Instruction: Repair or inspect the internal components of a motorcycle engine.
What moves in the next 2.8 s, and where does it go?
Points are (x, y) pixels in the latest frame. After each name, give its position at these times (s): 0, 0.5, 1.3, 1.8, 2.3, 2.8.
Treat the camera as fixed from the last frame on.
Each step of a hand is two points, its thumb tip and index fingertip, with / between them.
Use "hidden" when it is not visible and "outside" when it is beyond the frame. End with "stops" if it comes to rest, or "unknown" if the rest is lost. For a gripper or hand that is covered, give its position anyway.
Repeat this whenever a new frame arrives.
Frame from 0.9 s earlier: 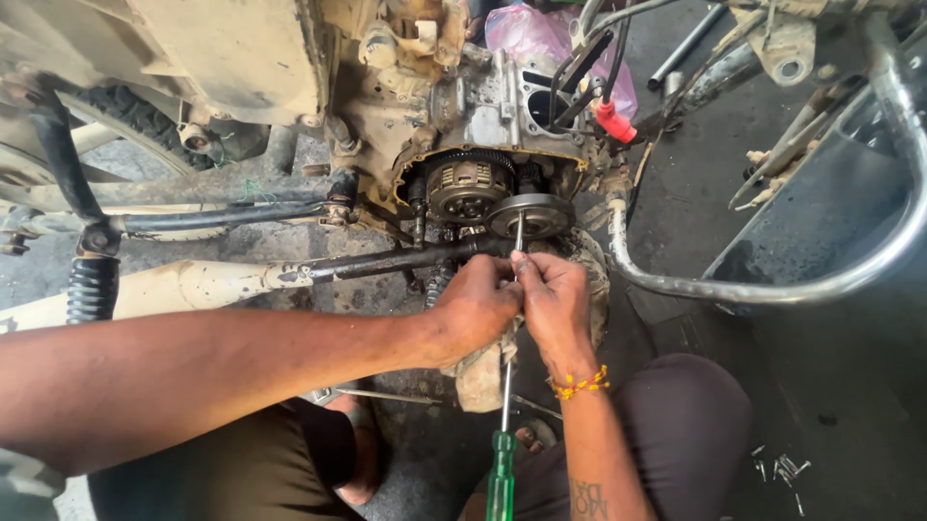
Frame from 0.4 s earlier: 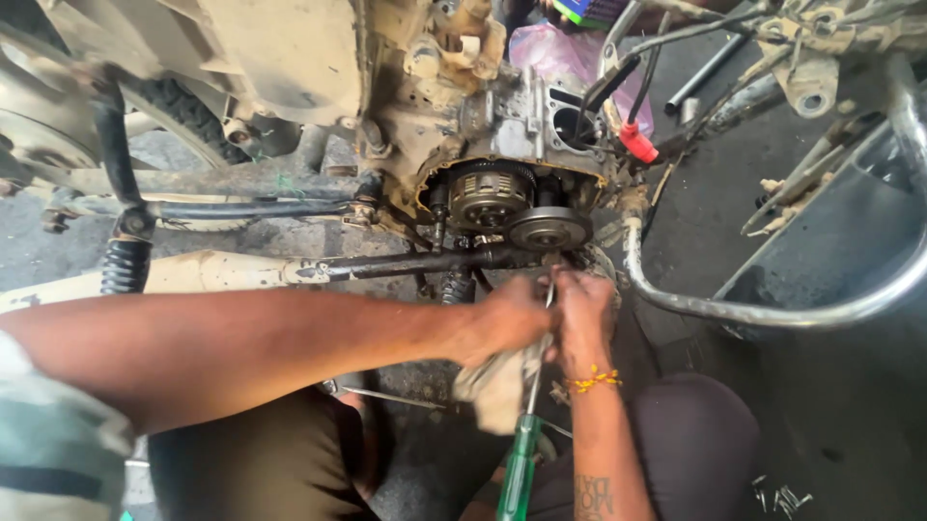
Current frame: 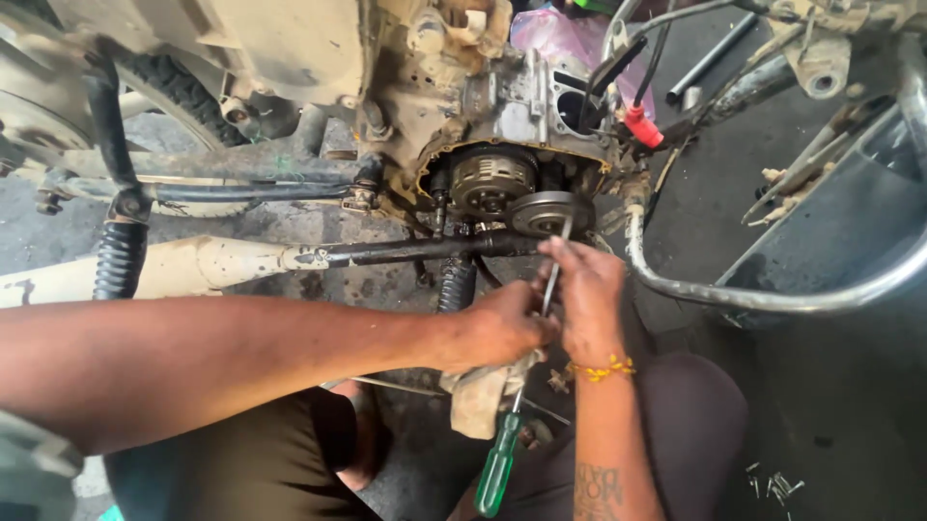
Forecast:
long screwdriver with green handle: (529, 368) (530, 372) (522, 381) (524, 358) (533, 374) (546, 380)
dirty beige rag: (484, 394) (496, 377) (492, 377) (485, 387) (495, 389) (508, 385)
left hand: (554, 332)/(552, 334) (556, 320)/(562, 316) (558, 313)/(552, 315) (553, 306)/(546, 314) (569, 298)/(563, 309) (576, 295)/(570, 301)
right hand: (550, 243)/(536, 254) (555, 248)/(541, 260) (570, 276)/(558, 308) (550, 327)/(523, 321) (533, 371)/(513, 359) (545, 370)/(524, 368)

